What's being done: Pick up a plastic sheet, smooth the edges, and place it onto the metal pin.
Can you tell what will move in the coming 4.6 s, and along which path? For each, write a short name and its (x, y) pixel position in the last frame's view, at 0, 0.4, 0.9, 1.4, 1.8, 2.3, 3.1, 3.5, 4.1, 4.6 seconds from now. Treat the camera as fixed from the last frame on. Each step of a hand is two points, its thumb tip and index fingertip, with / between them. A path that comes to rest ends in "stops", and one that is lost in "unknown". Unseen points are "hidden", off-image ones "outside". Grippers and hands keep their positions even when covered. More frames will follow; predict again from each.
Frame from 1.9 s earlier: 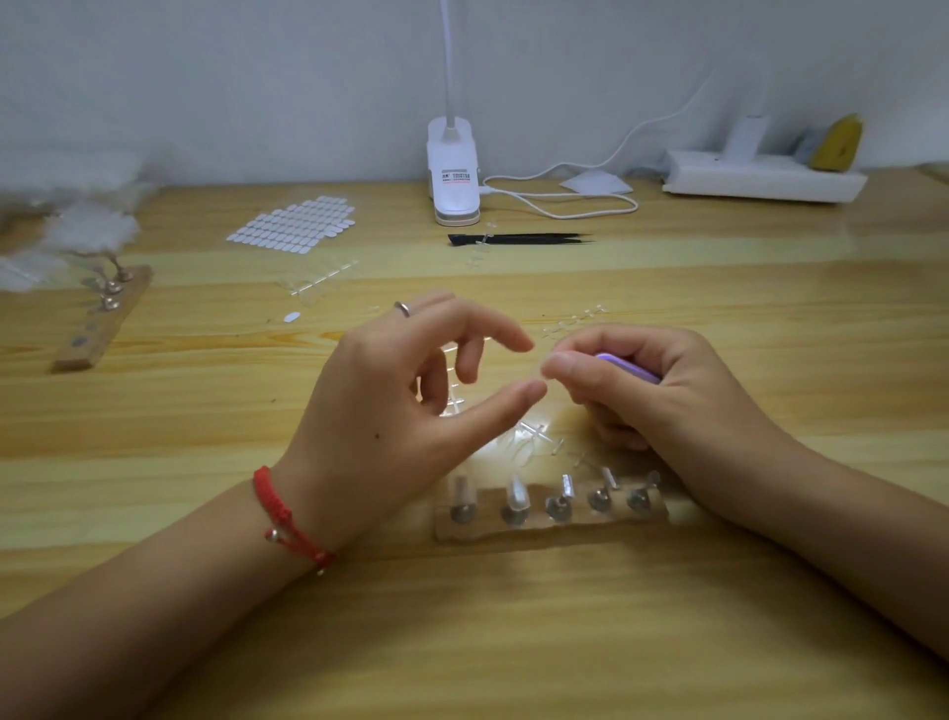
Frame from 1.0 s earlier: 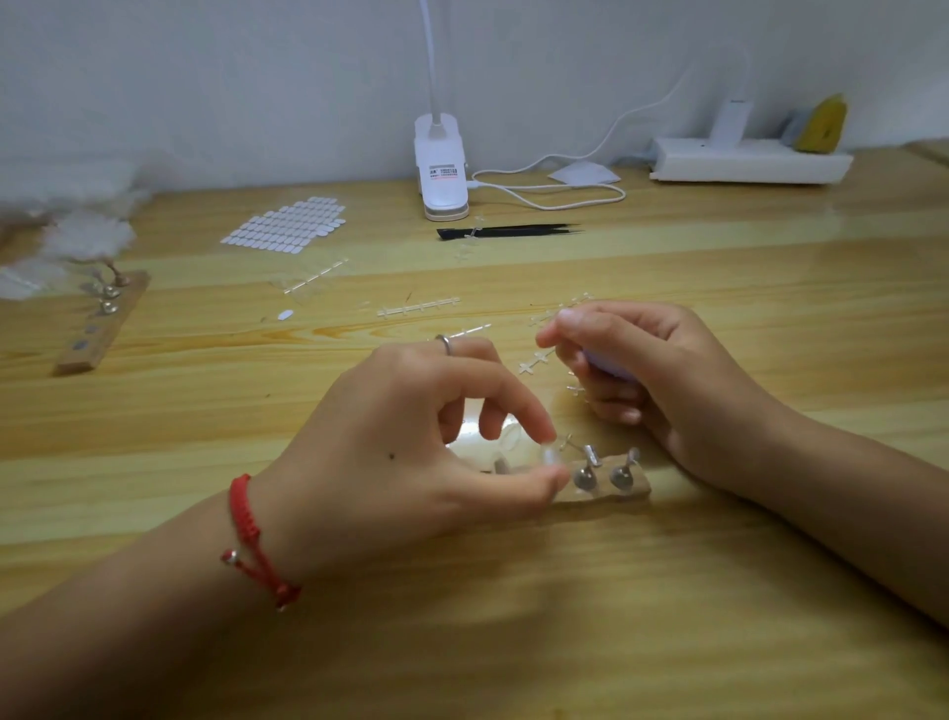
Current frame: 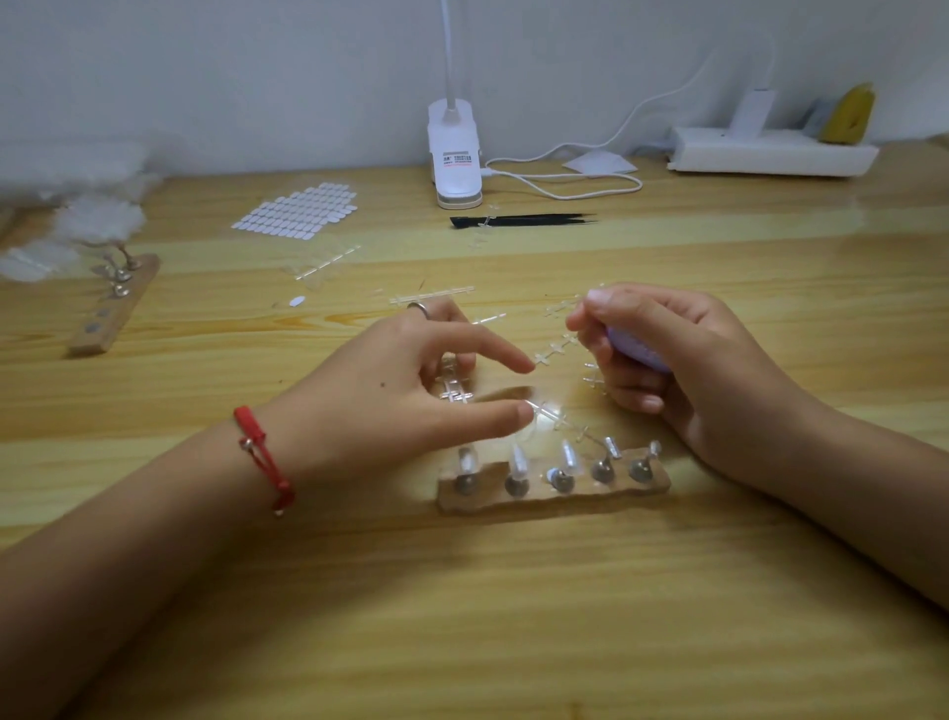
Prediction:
purple nail buffer block: (638, 349) (632, 348) (633, 356) (631, 346) (627, 345) (620, 350) (633, 344) (633, 344) (556, 336) (534, 352)
clear plastic nail tip: hidden hidden hidden hidden (528, 345) (525, 351) (530, 354) (512, 331) (518, 314) (518, 325)
clear plastic nail-tip sprue: (560, 420) (553, 430) (536, 332) (568, 316) (552, 310) (550, 315) (549, 309) (539, 313) (498, 384) (498, 384)
left hand: (551, 422)/(550, 375) (548, 435)/(548, 399) (509, 328)/(501, 333) (538, 314)/(527, 293) (540, 344)/(521, 344) (523, 357)/(527, 352) (532, 354)/(510, 365) (529, 344)/(501, 345) (515, 313)/(517, 334) (517, 319)/(522, 335)
right hand: (570, 299)/(569, 336) (588, 304)/(570, 338) (548, 347)/(531, 375) (554, 343)/(557, 357) (541, 348)/(541, 350) (546, 357)/(539, 366) (547, 349)/(560, 357) (538, 345)/(546, 344) (578, 335)/(540, 277) (568, 359)/(533, 305)

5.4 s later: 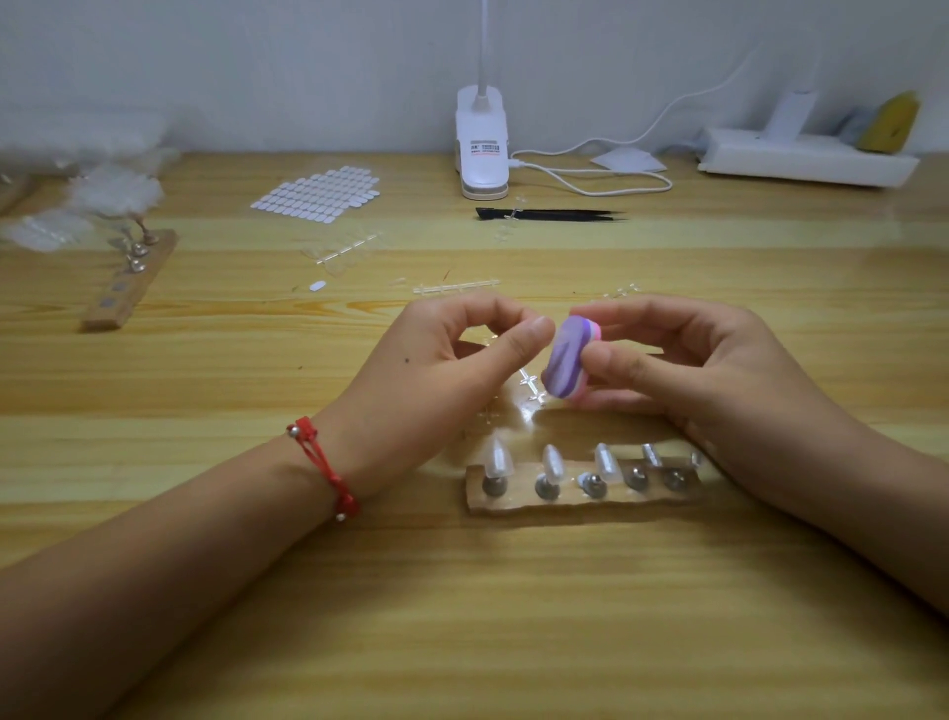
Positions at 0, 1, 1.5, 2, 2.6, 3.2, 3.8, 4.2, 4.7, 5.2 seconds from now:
purple nail buffer block: (569, 356) (581, 344) (579, 346) (574, 353) (584, 338) (587, 336) (582, 346) (584, 343) (572, 363) (577, 354)
clear plastic nail tip: (553, 328) (560, 347) (558, 344) (557, 336) (558, 341) (553, 338) (550, 332) (551, 336) (539, 316) (547, 326)
left hand: (555, 319)/(554, 347) (562, 340)/(559, 369) (563, 339)/(556, 365) (559, 333)/(552, 359) (560, 336)/(553, 362) (553, 330)/(545, 358) (550, 326)/(544, 354) (553, 330)/(545, 358) (536, 311)/(529, 341) (545, 325)/(538, 353)
right hand: (596, 365)/(562, 325) (613, 348)/(580, 312) (610, 354)/(581, 315) (601, 364)/(579, 320) (620, 345)/(591, 309) (623, 343)/(585, 304) (617, 348)/(577, 309) (620, 345)/(580, 303) (603, 366)/(559, 316) (608, 355)/(569, 305)

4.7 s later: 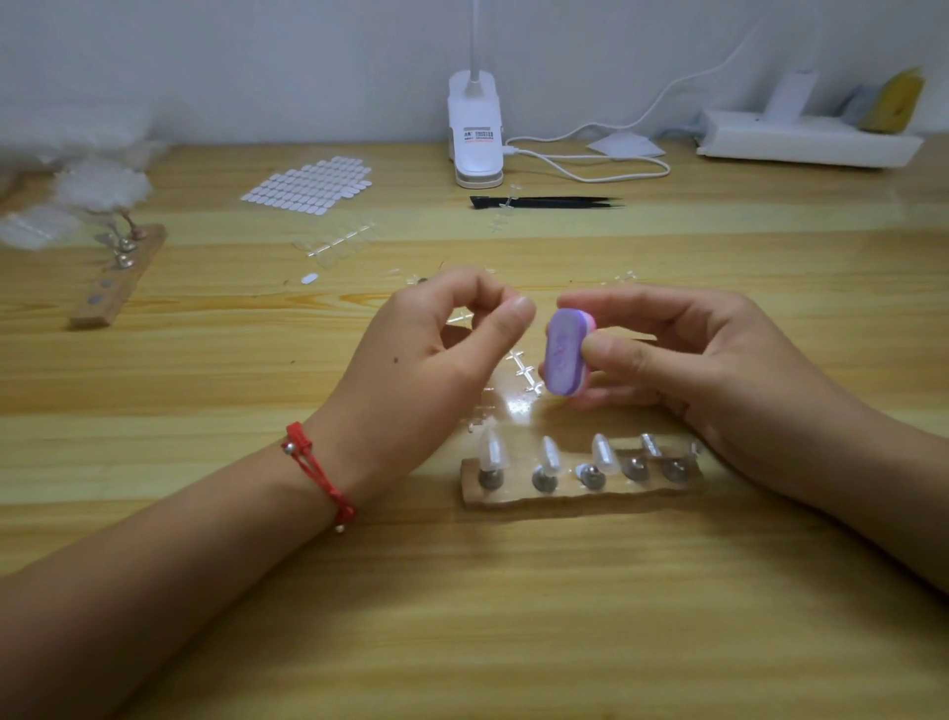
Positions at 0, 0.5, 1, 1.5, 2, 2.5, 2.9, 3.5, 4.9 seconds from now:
clear plastic nail tip: (534, 304) (542, 314) (549, 321) (548, 322) (540, 308) (551, 337) (539, 317) stops
left hand: (530, 299)/(524, 331) (540, 314)/(534, 342) (546, 316)/(536, 345) (543, 318)/(536, 349) (538, 311)/(532, 342) (551, 328)/(541, 359) (541, 319)/(531, 351) stops
right hand: (600, 355)/(554, 304) (604, 343)/(564, 293) (593, 346)/(566, 294) (585, 351)/(559, 301) (585, 356)/(556, 299) (592, 346)/(561, 297) (586, 353)/(552, 307) (580, 362)/(548, 305) (589, 352)/(551, 309)

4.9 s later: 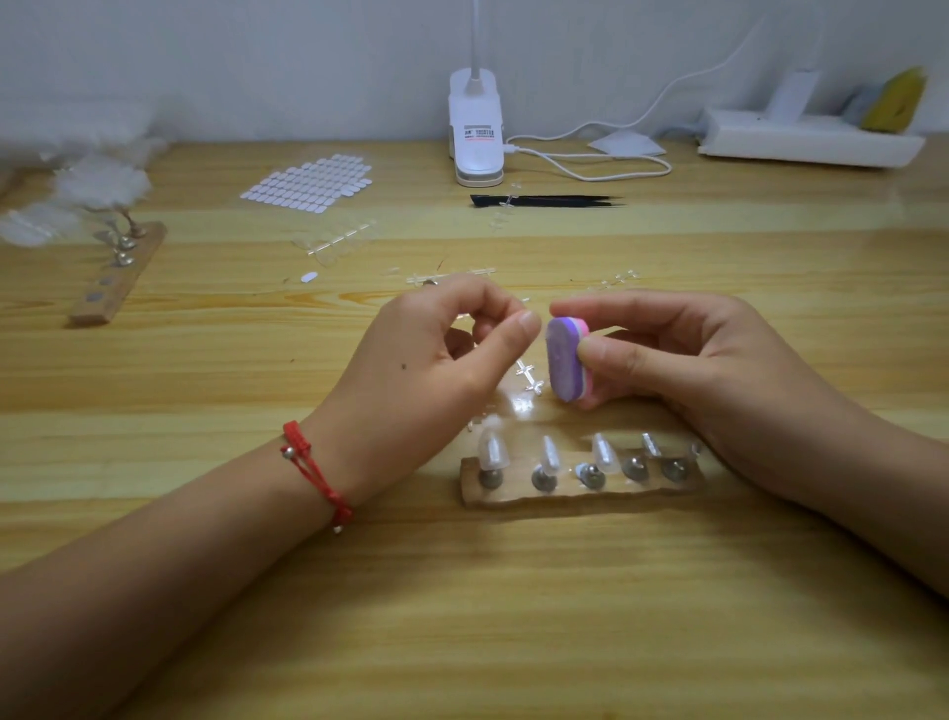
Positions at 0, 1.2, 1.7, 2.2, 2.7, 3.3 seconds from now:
clear plastic nail tip: (540, 319) (558, 346) (561, 349) (563, 355) (539, 309) (548, 326)
left hand: (538, 319)/(531, 349) (564, 341)/(550, 370) (567, 345)/(552, 372) (564, 345)/(553, 371) (540, 310)/(536, 338) (548, 321)/(547, 349)
right hand: (589, 351)/(551, 308) (593, 345)/(565, 310) (593, 344)/(566, 311) (595, 339)/(567, 304) (597, 338)/(563, 308) (599, 355)/(583, 325)

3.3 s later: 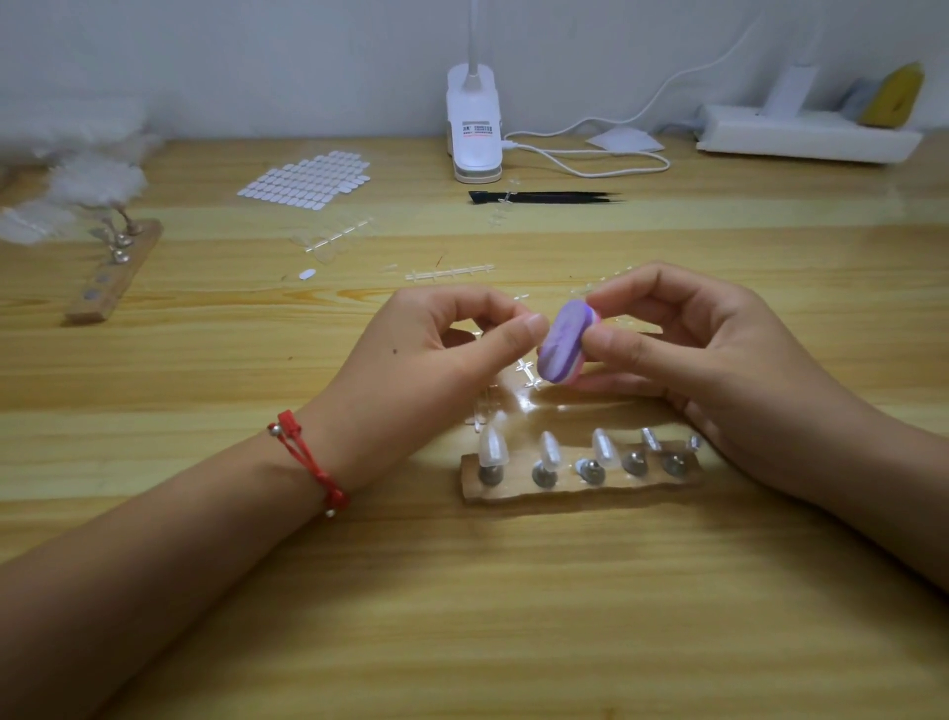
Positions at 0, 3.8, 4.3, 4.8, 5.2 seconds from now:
purple nail buffer block: (566, 341) (685, 316) (669, 319) (561, 344) (566, 350)
clear plastic nail tip: (547, 322) (486, 262) (564, 336) (544, 329) (555, 363)
left hand: (548, 317)/(546, 345) (511, 246)/(482, 193) (575, 339)/(563, 344) (542, 329)/(547, 349) (565, 366)/(557, 380)
right hand: (599, 351)/(582, 321) (593, 313)/(574, 324) (580, 300)/(557, 327) (581, 343)/(543, 298) (578, 335)/(533, 296)

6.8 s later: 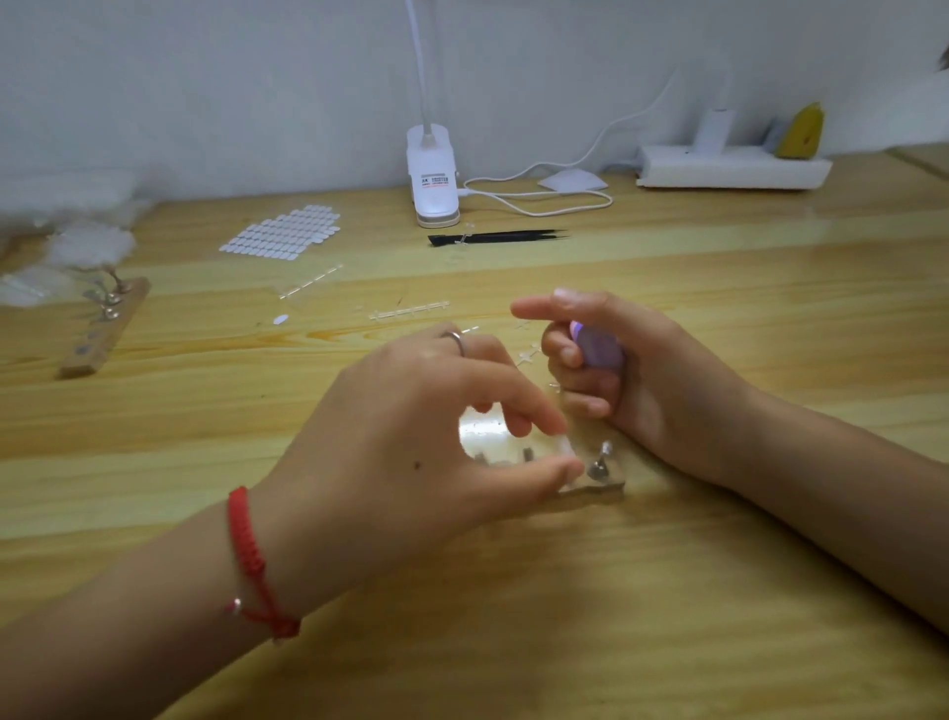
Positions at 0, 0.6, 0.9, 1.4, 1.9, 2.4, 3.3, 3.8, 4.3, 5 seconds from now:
purple nail buffer block: (596, 344) (600, 349) (605, 342) (619, 321) (626, 318) (655, 298) (669, 275) (667, 277) (667, 279) (629, 317)
clear plastic nail-tip sprue: (469, 386) (469, 386) (469, 386) (469, 386) (469, 386) (469, 386) (469, 386) (469, 386) (480, 309) (501, 162)
left hand: (595, 476)/(577, 445) (604, 469)/(585, 445) (631, 433)/(586, 362) (475, 382)/(469, 354) (433, 438)/(442, 365) (454, 359)/(461, 351) (460, 230)/(461, 237) (427, 358)/(441, 341) (522, 381)/(504, 379) (488, 129)/(485, 155)
right hand: (546, 295)/(502, 313) (544, 298)/(502, 317) (555, 293)/(516, 310) (587, 272)/(552, 288) (614, 259)/(572, 279) (616, 241)/(592, 247) (621, 269)/(612, 267) (616, 280)/(610, 277) (615, 281)/(608, 276) (571, 275)/(541, 290)

